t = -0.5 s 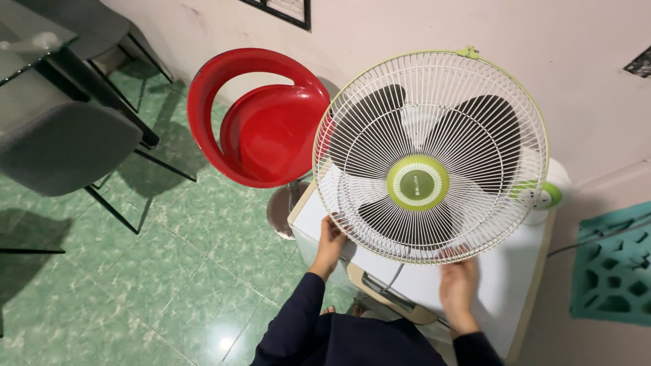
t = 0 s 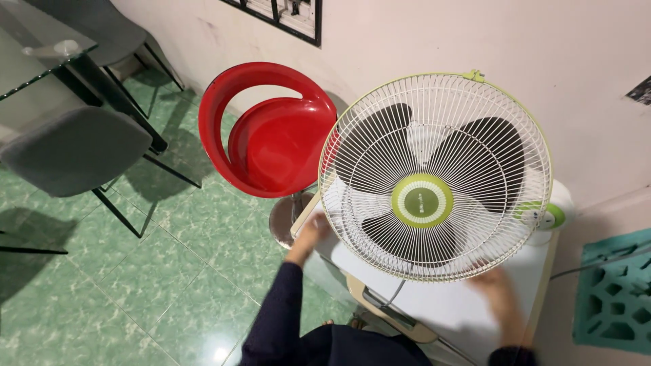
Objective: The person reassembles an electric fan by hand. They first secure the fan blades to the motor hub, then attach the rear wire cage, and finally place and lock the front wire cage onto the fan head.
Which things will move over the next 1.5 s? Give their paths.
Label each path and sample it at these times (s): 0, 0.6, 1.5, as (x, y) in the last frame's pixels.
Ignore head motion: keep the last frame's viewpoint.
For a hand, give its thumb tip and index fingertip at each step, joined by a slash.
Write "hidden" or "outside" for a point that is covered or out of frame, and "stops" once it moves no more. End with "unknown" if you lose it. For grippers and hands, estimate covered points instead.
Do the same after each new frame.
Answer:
white and green electric fan with wire cage: (431, 181) (422, 189) (424, 192)
left hand: (332, 221)/(329, 212) (339, 139)/(335, 129) (413, 310)/(427, 272)
right hand: (471, 272)/(473, 260) (525, 173)/(529, 159) (444, 222)/(470, 188)

